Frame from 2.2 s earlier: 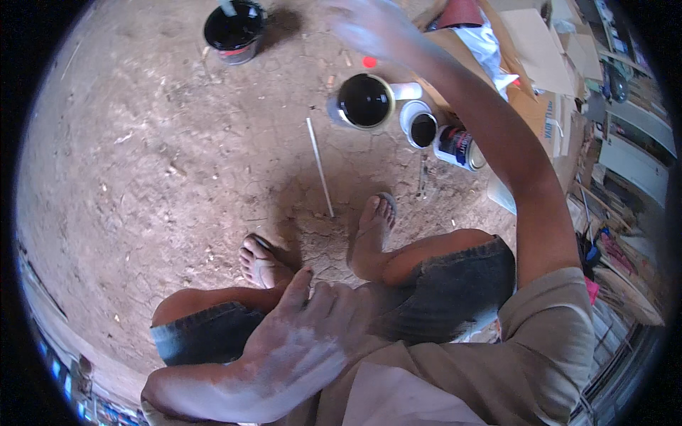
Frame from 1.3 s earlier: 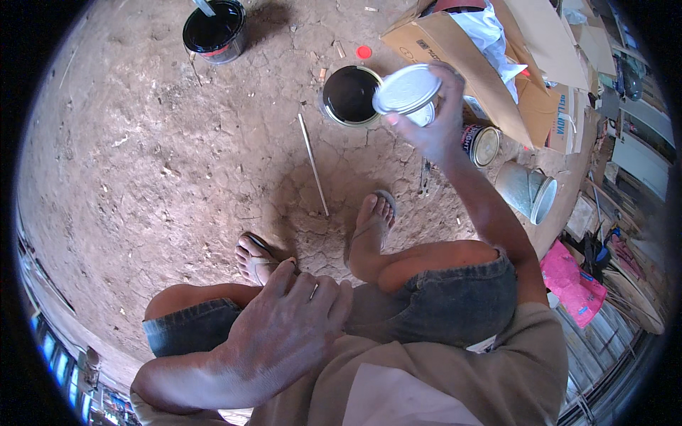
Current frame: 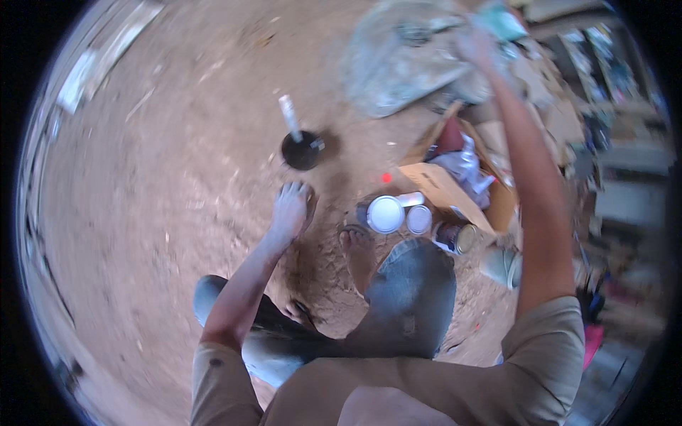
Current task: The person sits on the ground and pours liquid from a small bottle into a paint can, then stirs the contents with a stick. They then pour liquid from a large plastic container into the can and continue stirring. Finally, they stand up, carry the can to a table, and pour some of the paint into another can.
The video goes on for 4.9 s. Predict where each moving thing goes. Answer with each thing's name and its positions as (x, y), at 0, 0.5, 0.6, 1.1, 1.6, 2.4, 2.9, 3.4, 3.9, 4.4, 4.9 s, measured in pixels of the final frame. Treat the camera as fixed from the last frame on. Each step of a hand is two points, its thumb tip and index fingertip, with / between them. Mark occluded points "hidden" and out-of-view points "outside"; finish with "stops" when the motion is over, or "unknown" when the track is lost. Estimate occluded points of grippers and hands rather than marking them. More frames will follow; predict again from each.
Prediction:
open can of black paint with red label: (303, 150) (303, 150) (303, 150) (303, 150) (303, 150) (299, 145) (292, 146) (272, 179) (271, 200) stops
flat paint-stained stirring stick: (290, 117) (290, 117) (290, 117) (290, 117) (290, 117) (259, 134) (247, 133) (238, 159) (248, 174) stops
large dirty plastic jerrycan: (410, 59) (410, 59) (410, 59) (410, 59) (407, 53) (398, 51) (372, 61) (323, 108) (307, 139) (305, 145) (302, 150)
crusty grey jerrycan cap: (415, 33) (415, 33) (416, 30) (410, 31) (460, 24) (440, 17) (380, 43) (310, 129) (282, 190) (281, 190) (280, 195)
left hand: (319, 202)/(316, 193) (336, 153)/(311, 140) (313, 176)/(281, 170) (319, 178)/(272, 157) (320, 163)/(302, 125) (311, 166)/(282, 135) (309, 167)/(275, 135) (290, 196)/(259, 171) (287, 214)/(261, 192) stops
right hand: (451, 32)/(451, 17) (419, 40)/(418, 10) (423, 40)/(416, 9) (429, 34)/(412, 8) (464, 33)/(455, 12) (437, 28)/(436, 13) (387, 52)/(370, 17) (331, 118)/(305, 97) (301, 179)/(282, 163) (299, 178)/(280, 161) (295, 183)/(278, 167)

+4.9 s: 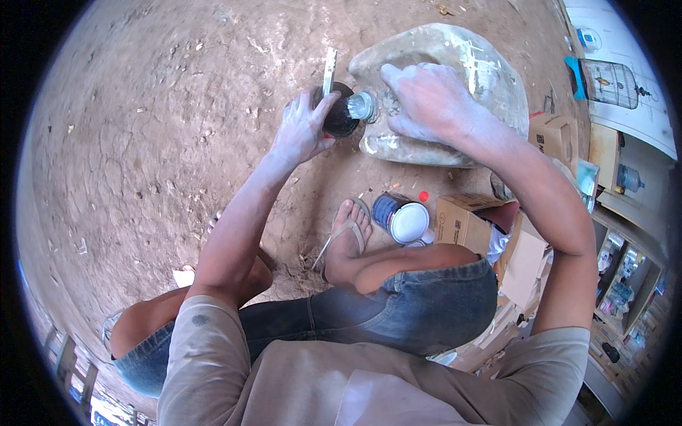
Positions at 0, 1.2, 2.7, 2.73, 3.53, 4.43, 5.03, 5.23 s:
open can of black paint with red label: (337, 110) (336, 110) (438, 84) (442, 83) hidden hidden hidden hidden
flat paint-stained stirring stick: (329, 71) (328, 72) (351, 27) (356, 25) hidden hidden hidden hidden
large dirty plastic jerrycan: (440, 96) (438, 96) (530, 121) (533, 121) (543, 129) stops
crusty grey jerrycan cap: (392, 102) (390, 103) (587, 126) (590, 127) hidden hidden hidden hidden
left hand: (331, 136)/(339, 92) (331, 136)/(337, 93) (401, 123)/(395, 56) (401, 122)/(397, 56) unknown
right hand: (400, 112)/(401, 84) (394, 115)/(397, 84) (580, 115)/(588, 113) (579, 116)/(587, 111) (522, 119)/(538, 85) unknown

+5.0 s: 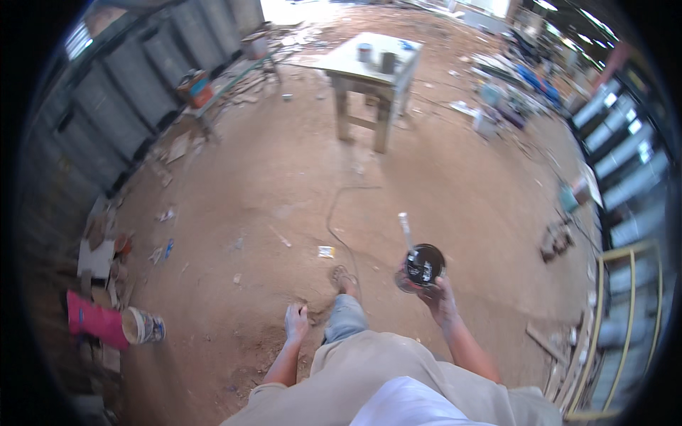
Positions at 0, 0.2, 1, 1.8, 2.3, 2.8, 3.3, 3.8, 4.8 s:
open can of black paint with red label: (422, 267) (411, 211) (372, 78) (372, 71) (367, 65) stops
flat paint-stained stirring stick: (407, 233) (407, 186) (366, 74) (365, 73) (365, 72) (365, 72) (365, 72) (364, 67) (368, 74)
left hand: (307, 309)/(304, 309) (288, 306)/(283, 309) (290, 191)/(285, 199) (308, 79)/(308, 85) (312, 81)/(314, 86) (308, 87)/(307, 94) (308, 92)/(309, 98) (326, 91)/(311, 83) unknown
right hand: (439, 279)/(430, 273) (430, 220)/(420, 220) (380, 84)/(382, 90) (375, 79)/(378, 84) (371, 72)/(376, 81) (370, 72)/(376, 82) (372, 74)/(375, 83) (359, 62)/(365, 62) (365, 65)/(368, 70)

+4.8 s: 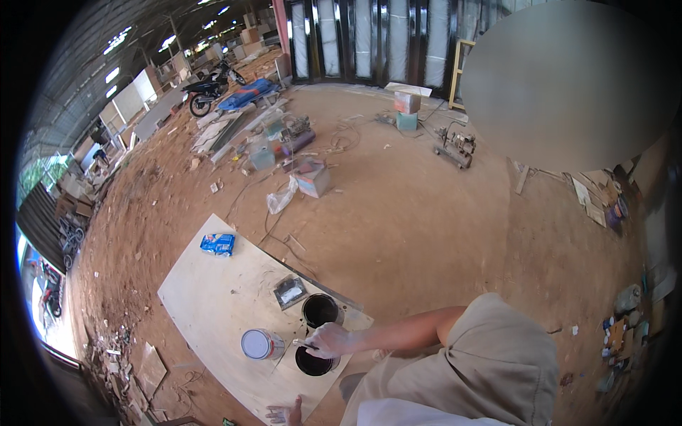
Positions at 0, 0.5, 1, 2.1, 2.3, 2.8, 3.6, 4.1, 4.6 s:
flat paint-stained stirring stick: (305, 344) (315, 340) (323, 327) (321, 339) (313, 329) (314, 325) (314, 336) (312, 340) (317, 323)

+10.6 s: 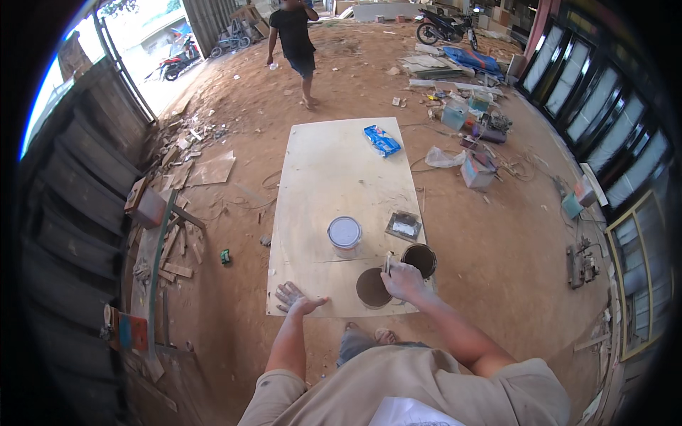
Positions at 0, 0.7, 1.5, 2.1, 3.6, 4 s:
flat paint-stained stirring stick: (389, 263) (381, 270) (371, 274) (373, 268) (382, 257) (383, 257)
right hand: (381, 275)/(389, 271) (373, 281)/(377, 277) (365, 282)/(370, 275) (372, 279)/(375, 276) (380, 263)/(385, 265) (375, 271)/(380, 274)

